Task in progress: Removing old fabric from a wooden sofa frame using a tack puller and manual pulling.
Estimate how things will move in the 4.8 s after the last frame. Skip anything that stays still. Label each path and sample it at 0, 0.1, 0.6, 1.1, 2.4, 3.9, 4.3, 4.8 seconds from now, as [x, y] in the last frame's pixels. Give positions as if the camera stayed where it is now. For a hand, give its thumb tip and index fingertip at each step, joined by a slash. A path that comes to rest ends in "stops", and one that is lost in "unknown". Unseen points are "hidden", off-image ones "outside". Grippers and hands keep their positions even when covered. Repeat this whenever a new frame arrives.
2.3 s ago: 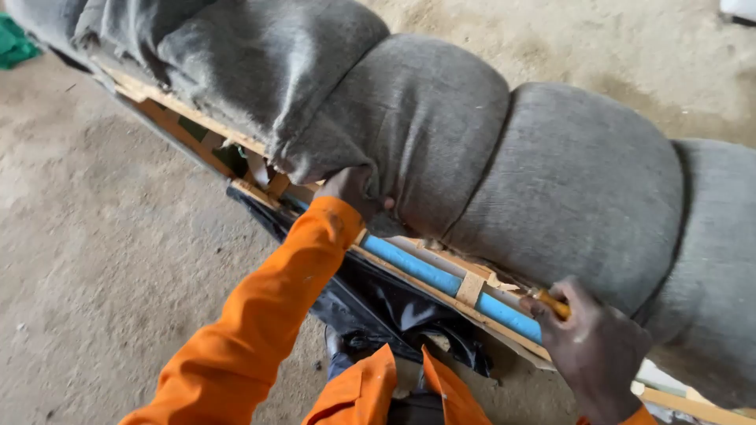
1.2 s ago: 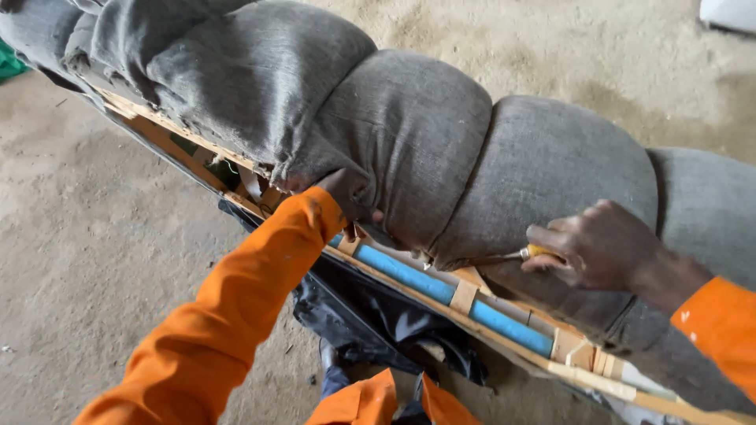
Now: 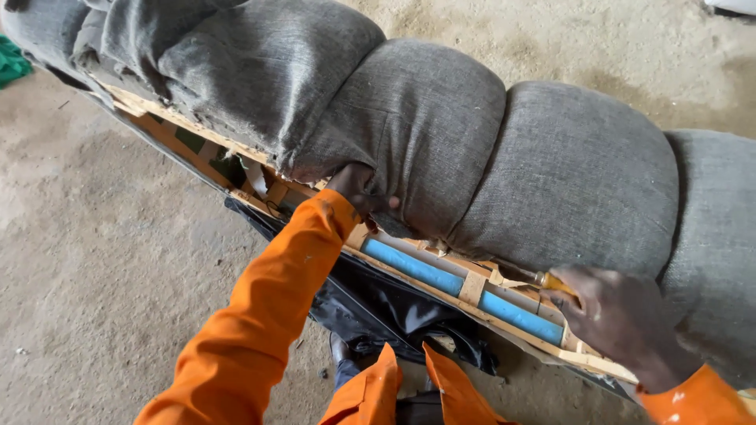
yellow-handled tack puller: [540, 279] [545, 267] [542, 257] [496, 312] [541, 219] [581, 163] [561, 181] [563, 181]
grey upholstery fabric: [419, 142] [423, 140] [420, 138] [429, 139] [429, 137] [434, 151] stops
left hand: [399, 202]/[388, 186] [402, 201]/[389, 189] [405, 200]/[391, 191] [404, 201]/[365, 194] [403, 198]/[388, 184] [497, 269]/[478, 294] [470, 311]/[464, 289] [476, 251]/[465, 259]
right hand: [541, 297]/[556, 282] [547, 283]/[570, 271] [552, 270]/[574, 261] [496, 328]/[511, 339] [594, 136]/[594, 148] [592, 181]/[602, 185] [590, 183]/[589, 199] [582, 198]/[591, 205]

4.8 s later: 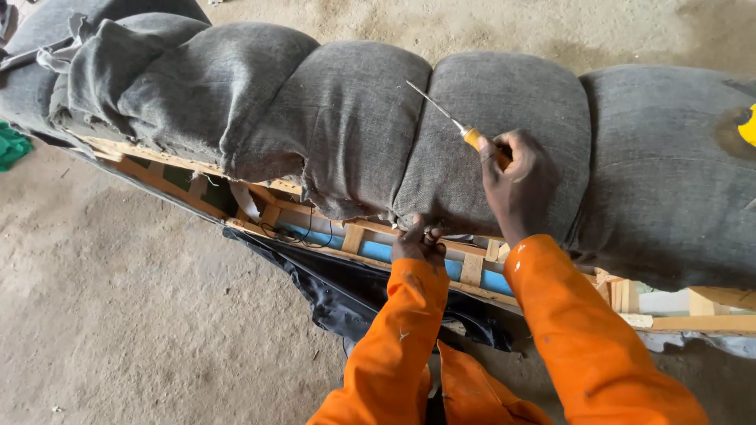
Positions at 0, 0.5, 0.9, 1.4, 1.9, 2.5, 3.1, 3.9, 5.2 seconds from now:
left hand: [422, 217]/[414, 226] [411, 210]/[422, 221] [412, 217]/[407, 216] [429, 221]/[422, 214] [426, 237]/[414, 251] [375, 201]/[387, 213] [366, 201]/[375, 217] [362, 211]/[349, 229] [367, 216]/[341, 208]

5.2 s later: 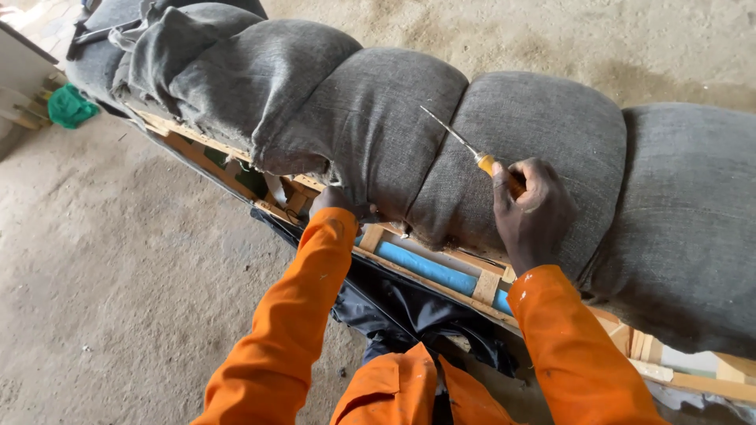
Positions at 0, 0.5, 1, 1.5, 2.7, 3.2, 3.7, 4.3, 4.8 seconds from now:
yellow-handled tack puller: [482, 159] [476, 155] [426, 124] [424, 120] [421, 272] [444, 261] [424, 253] [410, 256] [433, 250]
left hand: [376, 222]/[352, 210] [377, 216]/[366, 208] [375, 231]/[374, 232] [370, 225]/[369, 242] [370, 218]/[372, 220] [380, 223]/[383, 223] [318, 132]/[311, 132] [321, 133]/[325, 126] [316, 135]/[322, 125]
right hand: [500, 166]/[511, 174] [499, 162]/[508, 171] [444, 133]/[454, 150] [434, 128]/[446, 150] [417, 284]/[425, 279] [438, 270]/[450, 272] [415, 256]/[426, 252] [407, 257]/[415, 292] [433, 267]/[440, 253]

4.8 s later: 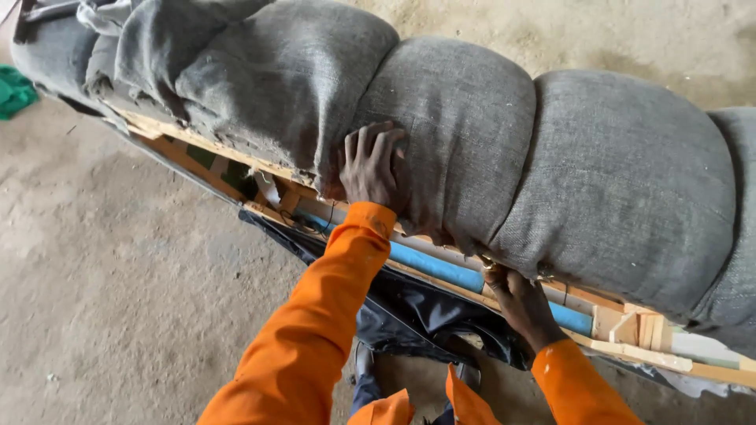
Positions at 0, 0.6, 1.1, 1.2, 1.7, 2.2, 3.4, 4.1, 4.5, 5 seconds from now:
yellow-handled tack puller: [488, 263] [512, 279] [495, 290] [493, 291] [517, 280] [519, 270] [587, 334] [573, 162] [567, 154] [574, 154]
left hand: [399, 151]/[402, 137] [391, 153]/[396, 138] [394, 150]/[402, 136] [395, 150]/[404, 135] [395, 153]/[404, 138] [391, 147]/[403, 143] [471, 232]/[472, 245] [485, 233]/[470, 254] [484, 246]/[463, 267] [470, 236]/[475, 269]
right hand: [490, 283]/[495, 266] [508, 287]/[549, 314] [496, 286]/[494, 331] [496, 290]/[491, 327] [514, 295]/[518, 308] [518, 290]/[543, 294] [593, 357]/[588, 360] [577, 169]/[582, 177] [561, 158]/[575, 176] [574, 163]/[570, 183]

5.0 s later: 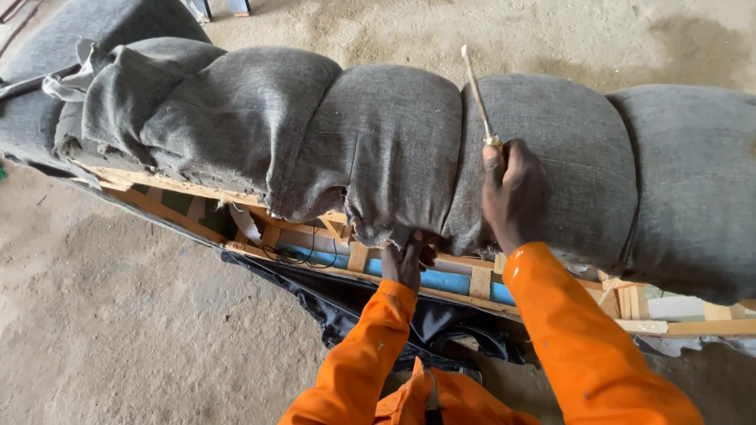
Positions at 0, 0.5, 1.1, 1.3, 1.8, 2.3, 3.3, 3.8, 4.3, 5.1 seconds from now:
yellow-handled tack puller: [493, 141] [569, 298] [553, 300] [555, 290] [586, 289] [605, 283] [619, 303] [640, 266] [596, 276] [611, 267]
left hand: [424, 225]/[435, 256] [481, 269]/[478, 260] [511, 251]/[500, 253] [514, 251]/[508, 252] [545, 256]/[526, 262] [541, 259]/[537, 270] [450, 164]/[447, 161] stops
right hand: [492, 147]/[497, 166] [584, 305]/[565, 310] [564, 301]/[545, 306] [562, 294]/[550, 301] [590, 293]/[586, 299] [612, 287]/[608, 293] [627, 302]/[623, 308] [635, 266]/[652, 264] [609, 287]/[596, 280] [624, 283]/[625, 298]

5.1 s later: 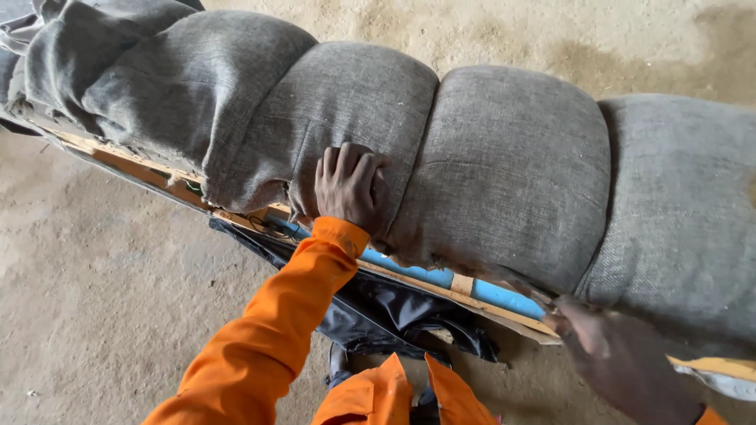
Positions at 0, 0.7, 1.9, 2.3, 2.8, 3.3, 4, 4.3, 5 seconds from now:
yellow-handled tack puller: [549, 303] [524, 314] [569, 301] [535, 321] [548, 280] [512, 311] [553, 275] [562, 272] [553, 344]
right hand: [553, 326]/[561, 337] [522, 324]/[523, 320] [569, 314]/[578, 305] [530, 328]/[546, 350] [548, 297]/[574, 297] [519, 308]/[506, 324] [552, 293]/[566, 280] [560, 300]/[578, 279] [521, 324]/[512, 344]

